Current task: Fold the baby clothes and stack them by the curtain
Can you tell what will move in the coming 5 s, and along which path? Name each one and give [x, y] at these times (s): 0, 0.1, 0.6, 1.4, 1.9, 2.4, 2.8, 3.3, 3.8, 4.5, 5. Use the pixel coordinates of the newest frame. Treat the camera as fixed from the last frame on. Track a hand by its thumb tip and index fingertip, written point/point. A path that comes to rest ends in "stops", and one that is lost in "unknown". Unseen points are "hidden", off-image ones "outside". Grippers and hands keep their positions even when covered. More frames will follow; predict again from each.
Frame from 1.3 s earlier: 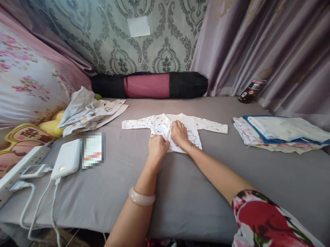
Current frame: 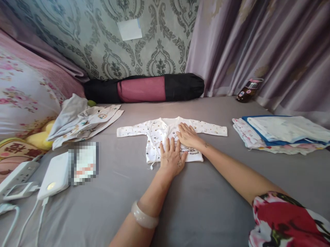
left hand: [186, 152]/[179, 141] [187, 152]/[179, 140] [187, 152]/[180, 141] [172, 143]/[161, 135] [173, 144]/[165, 136] [163, 142]/[159, 137] [162, 143]/[159, 137] [169, 145]/[170, 137] [176, 147]/[170, 138] [176, 149]/[170, 139] [183, 153]/[183, 145]
right hand: [177, 133]/[179, 126] [176, 129]/[178, 123] [175, 123]/[179, 117] [162, 119]/[164, 118] [158, 119]/[158, 119] [165, 116]/[163, 113] [161, 128]/[162, 122] [172, 130]/[171, 124] [184, 165]/[179, 151] [188, 167]/[179, 158] [192, 161]/[182, 161]

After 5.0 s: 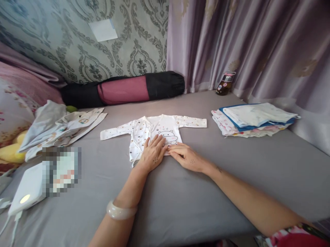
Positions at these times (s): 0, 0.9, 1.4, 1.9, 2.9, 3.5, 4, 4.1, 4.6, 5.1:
left hand: [165, 147]/[166, 140] [167, 149]/[168, 140] [168, 150]/[168, 140] [167, 150]/[168, 140] [171, 128]/[172, 124] [180, 124]/[176, 117] [182, 125]/[177, 116] [180, 123]/[176, 115] [155, 123]/[155, 119] [154, 129]/[153, 116]
right hand: [172, 153]/[164, 155] [174, 124]/[177, 118] [192, 123]/[194, 119] [205, 123]/[207, 120] [196, 104]/[195, 104] [203, 106]/[201, 106] [188, 103]/[187, 102] [186, 103]/[184, 101] [165, 108]/[165, 108] [155, 119]/[154, 120]

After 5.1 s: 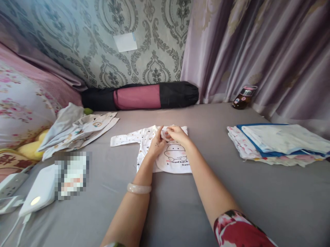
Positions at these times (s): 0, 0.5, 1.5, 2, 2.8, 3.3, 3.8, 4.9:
left hand: [164, 141]/[163, 127] [162, 137]/[166, 133] [161, 139]/[163, 136] [160, 138]/[163, 135] [163, 138]/[164, 135] [162, 139]/[163, 136] [142, 133]/[143, 132] [118, 143]/[116, 142]
right hand: [166, 131]/[165, 131] [168, 133]/[165, 132] [173, 133]/[180, 128] [187, 127]/[186, 132] [186, 128]/[188, 129] [171, 134]/[176, 127] [162, 133]/[164, 126] [147, 133]/[147, 134]

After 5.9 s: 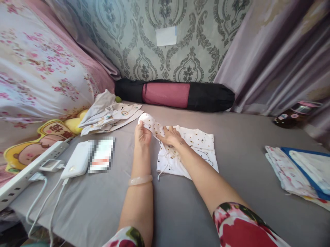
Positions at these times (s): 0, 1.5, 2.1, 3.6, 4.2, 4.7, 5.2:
left hand: [143, 118]/[146, 115] [170, 133]/[174, 129] [169, 140]/[172, 132] [182, 139]/[181, 133] [167, 135]/[167, 129] [166, 141]/[164, 138] [170, 142]/[163, 145]
right hand: [157, 135]/[164, 128] [189, 139]/[188, 134] [194, 141]/[189, 129] [188, 139]/[187, 134] [196, 138]/[199, 133] [179, 142]/[180, 134] [179, 142]/[180, 134]

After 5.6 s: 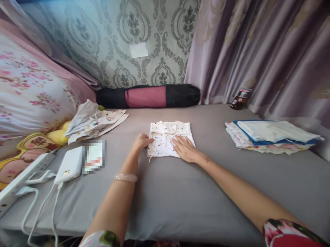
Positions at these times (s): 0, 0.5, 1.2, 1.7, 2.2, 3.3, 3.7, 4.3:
white printed baby shirt: [171, 139] [172, 139] [172, 139] [172, 135] [172, 129] stops
left hand: [154, 140]/[150, 142] [154, 150]/[149, 139] [152, 152]/[155, 149] [154, 140]/[157, 139] [154, 128]/[157, 125] [154, 123]/[153, 126] [154, 123]/[153, 124] [163, 123]/[164, 124]
right hand: [175, 146]/[172, 140] [192, 162]/[185, 156] [197, 156]/[187, 153] [194, 146]/[189, 145] [190, 127]/[184, 124] [188, 122]/[188, 123] [188, 122]/[188, 124] [173, 124]/[171, 124]

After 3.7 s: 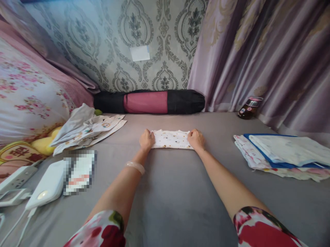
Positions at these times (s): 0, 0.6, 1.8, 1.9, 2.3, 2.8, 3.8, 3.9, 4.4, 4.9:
left hand: [152, 133]/[151, 134] [162, 134]/[164, 135] [161, 137]/[157, 132] [159, 137]/[155, 132] [155, 138]/[152, 133] [157, 134]/[154, 129] [169, 139]/[169, 134] [170, 140]/[169, 135] [163, 132]/[163, 129] [143, 132]/[144, 130]
right hand: [190, 133]/[191, 134] [174, 136]/[171, 135] [174, 137]/[178, 131] [175, 137]/[180, 132] [183, 136]/[188, 131] [181, 134]/[183, 129] [172, 139]/[172, 133] [172, 139]/[172, 134] [168, 137]/[169, 132] [161, 139]/[161, 134]

